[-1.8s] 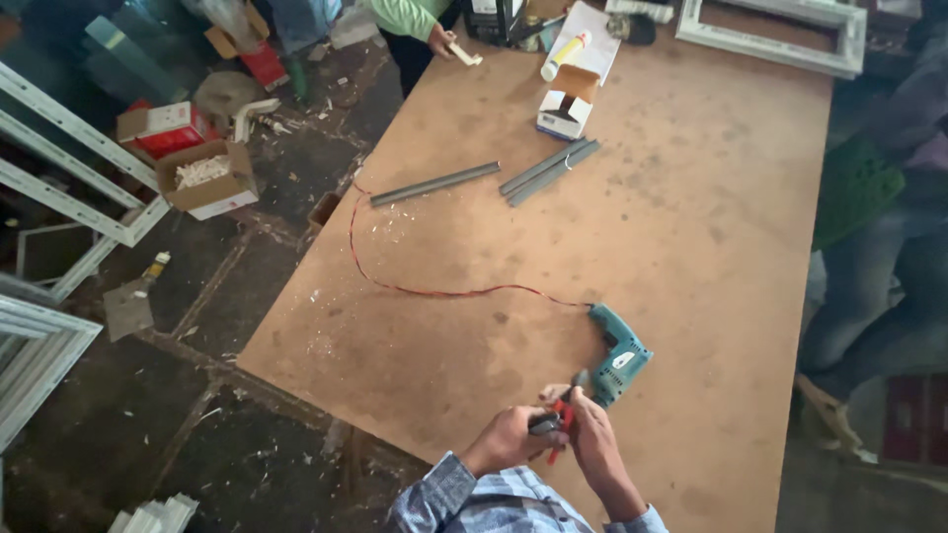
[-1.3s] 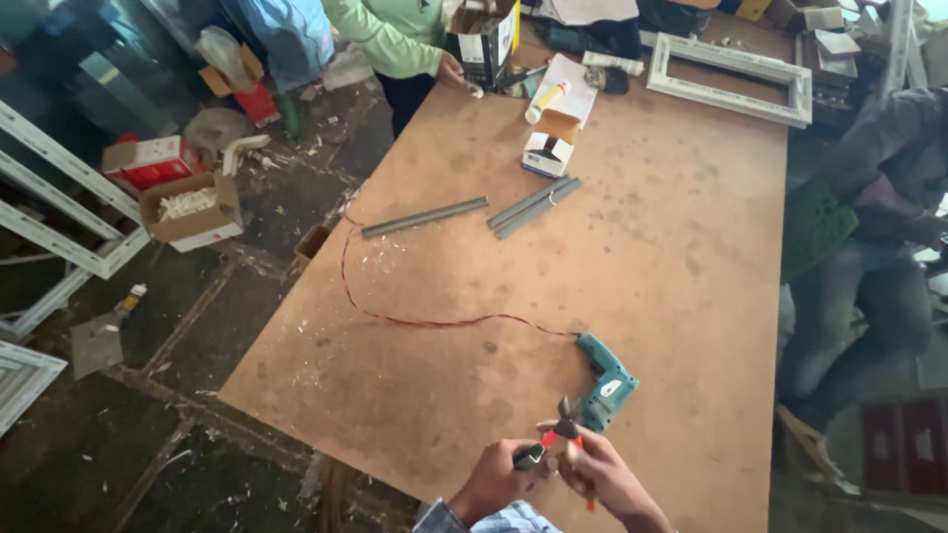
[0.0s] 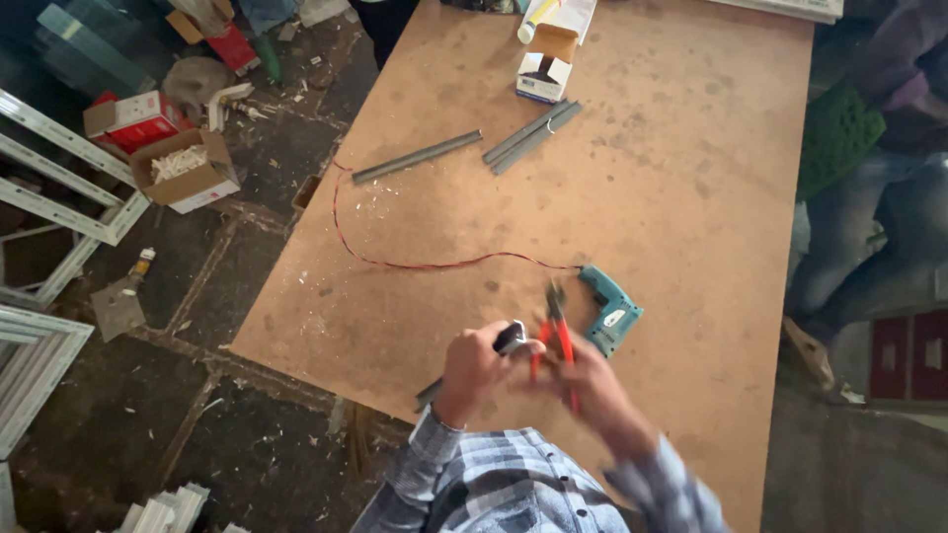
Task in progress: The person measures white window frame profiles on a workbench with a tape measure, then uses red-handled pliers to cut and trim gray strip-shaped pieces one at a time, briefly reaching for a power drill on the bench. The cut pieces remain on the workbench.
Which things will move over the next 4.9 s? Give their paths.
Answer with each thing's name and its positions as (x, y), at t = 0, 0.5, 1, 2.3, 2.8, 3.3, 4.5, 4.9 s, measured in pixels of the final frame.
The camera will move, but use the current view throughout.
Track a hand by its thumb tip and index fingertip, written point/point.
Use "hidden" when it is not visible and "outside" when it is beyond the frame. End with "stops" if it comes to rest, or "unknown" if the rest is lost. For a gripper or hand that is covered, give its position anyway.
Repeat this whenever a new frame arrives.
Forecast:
red-handled pliers: (557, 326) (551, 225) (632, 354) (623, 400) (625, 392) (648, 389) (611, 403) (627, 415)
gray strip-shaped channel piece: (474, 363) (460, 350) (531, 345) (524, 363) (522, 373) (574, 377) (519, 392) (527, 384)
left hand: (541, 348)/(512, 343) (499, 341)/(482, 348) (593, 342)/(581, 323) (596, 359)/(572, 356) (598, 361)/(572, 366) (610, 389)/(596, 388) (578, 375)/(548, 389) (597, 372)/(569, 386)
right hand: (550, 353)/(531, 308) (543, 238)/(524, 201) (654, 369)/(637, 316) (638, 404)/(618, 360) (636, 399)/(622, 356) (662, 386)/(651, 357) (602, 452)/(593, 377) (637, 443)/(625, 357)

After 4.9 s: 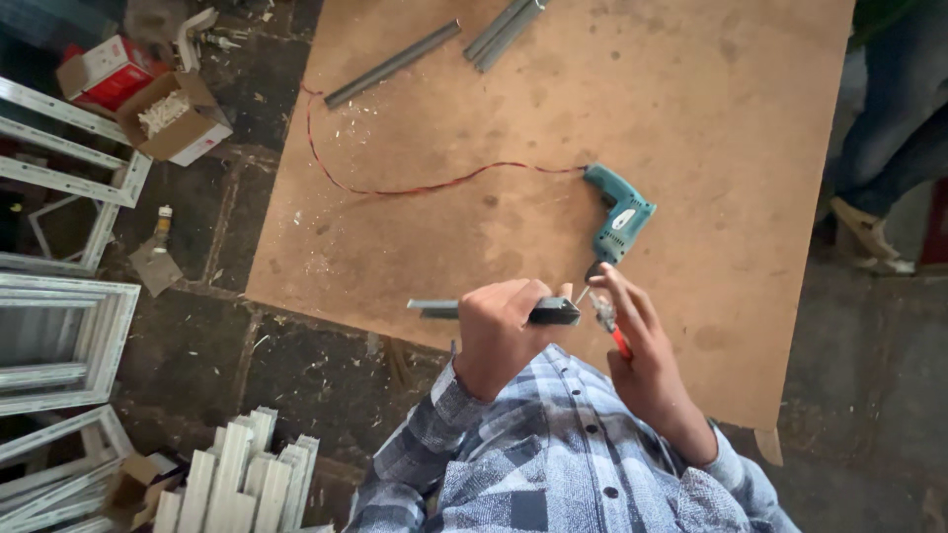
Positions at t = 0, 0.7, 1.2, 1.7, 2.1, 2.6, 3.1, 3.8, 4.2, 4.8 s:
red-handled pliers: (613, 329) (626, 334) (632, 321) (634, 323) (639, 320) (642, 332) (636, 327) stops
gray strip-shaped channel piece: (498, 311) (517, 298) (530, 313) (573, 301) (577, 303) stops
left hand: (573, 291)/(543, 308) (582, 298)/(590, 245) (595, 310)/(580, 239) (592, 314)/(578, 248) (594, 316)/(582, 251) (595, 323)/(591, 261) (591, 316)/(587, 259) (591, 314)/(591, 262) stops
right hand: (628, 353)/(607, 269) (629, 358)/(629, 278) (653, 327)/(661, 273) (657, 334)/(667, 281) (666, 326)/(669, 279) (658, 340)/(641, 284) (656, 333)/(641, 281) (642, 344)/(635, 281) (657, 335)/(644, 280) (648, 335)/(624, 288)

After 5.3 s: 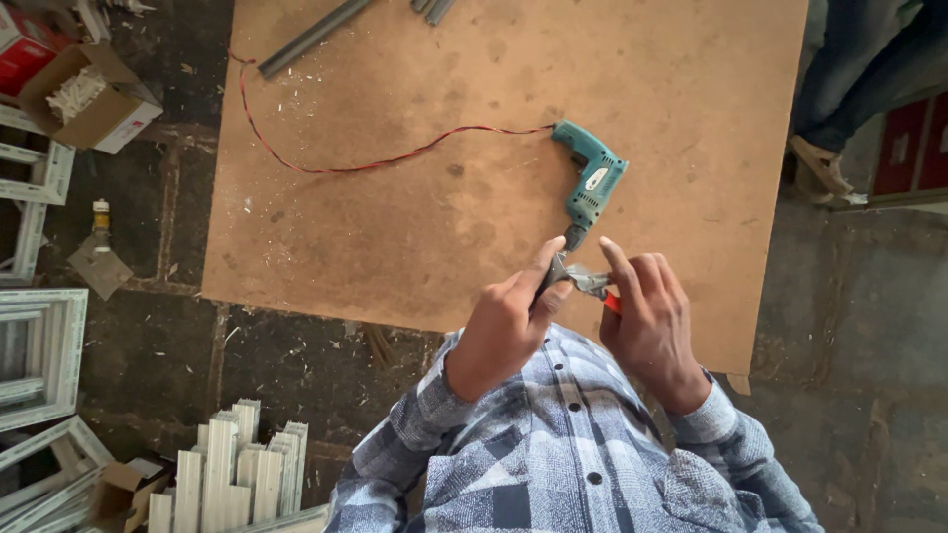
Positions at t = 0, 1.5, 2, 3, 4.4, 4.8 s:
red-handled pliers: (609, 292) (609, 288) (617, 300) (611, 272) (642, 275) (590, 296)
gray strip-shaped channel piece: (551, 274) (562, 275) (569, 283) (558, 258) (573, 267) (533, 279)
left hand: (566, 285)/(559, 234) (578, 286)/(568, 243) (584, 294)/(576, 249) (572, 269)/(562, 222) (592, 280)/(589, 236) (556, 288)/(555, 241)
right hand: (618, 293)/(607, 238) (605, 294)/(603, 249) (613, 306)/(610, 275) (608, 271)/(624, 261) (644, 254)/(667, 270) (598, 308)/(603, 294)

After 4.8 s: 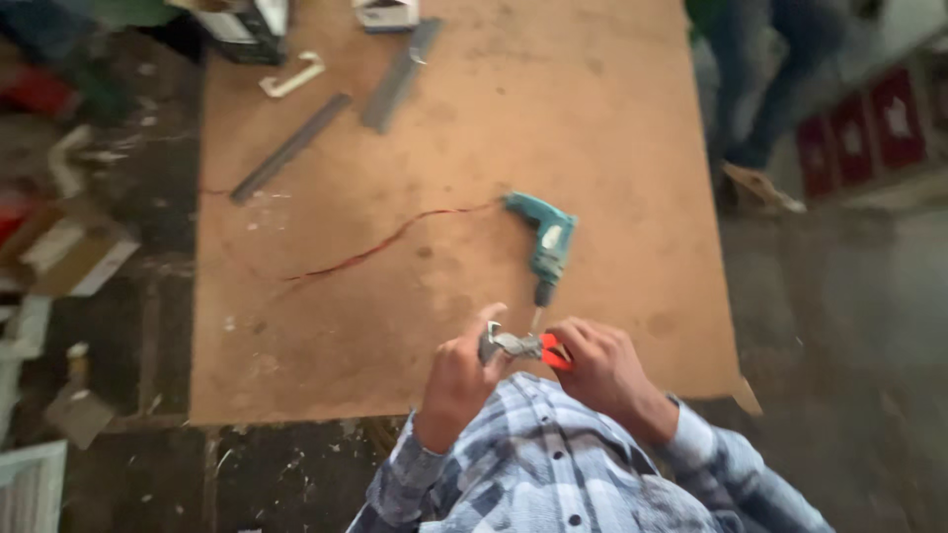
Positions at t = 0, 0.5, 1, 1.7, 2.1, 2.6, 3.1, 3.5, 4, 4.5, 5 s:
red-handled pliers: (545, 349) (577, 329) (569, 311) (564, 329) (568, 302) (584, 273) (575, 259) (556, 297) (525, 308) (527, 311) (529, 315)
gray strip-shaped channel piece: (487, 345) (389, 373) (511, 346) (467, 346) (439, 323) (432, 337) (482, 322) (426, 340) (420, 355) (422, 361) (427, 360)
left hand: (510, 349)/(500, 306) (457, 347)/(457, 322) (542, 350)/(525, 299) (505, 345)/(501, 312) (494, 324)/(469, 269) (493, 305)/(483, 297) (510, 302)/(517, 307) (492, 303)/(465, 282) (484, 312)/(477, 288) (479, 316)/(476, 292) (482, 317)/(477, 297)
right hand: (555, 359)/(556, 345) (579, 365)/(556, 364) (548, 339)/(531, 322) (583, 382)/(535, 336) (585, 376)/(536, 284) (590, 344)/(556, 243) (544, 349)/(550, 234) (567, 368)/(532, 281) (564, 335)/(516, 304) (580, 331)/(525, 312) (585, 339)/(527, 316)

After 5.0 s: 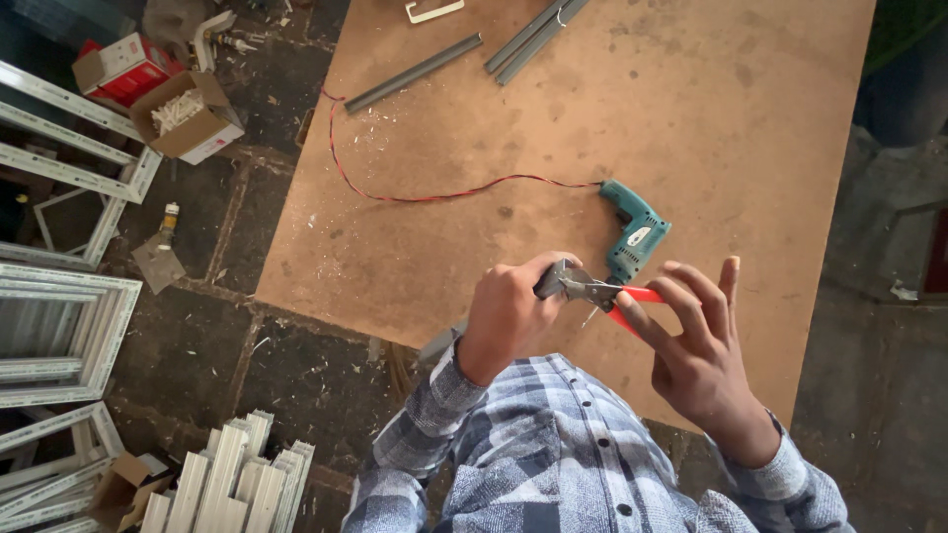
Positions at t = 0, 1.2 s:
red-handled pliers: (619, 299) (676, 281)
gray strip-shaped channel piece: (504, 308) (550, 276)
left hand: (572, 284)/(574, 264) (604, 267)/(596, 268)
right hand: (668, 342)/(620, 298) (654, 345)/(671, 267)

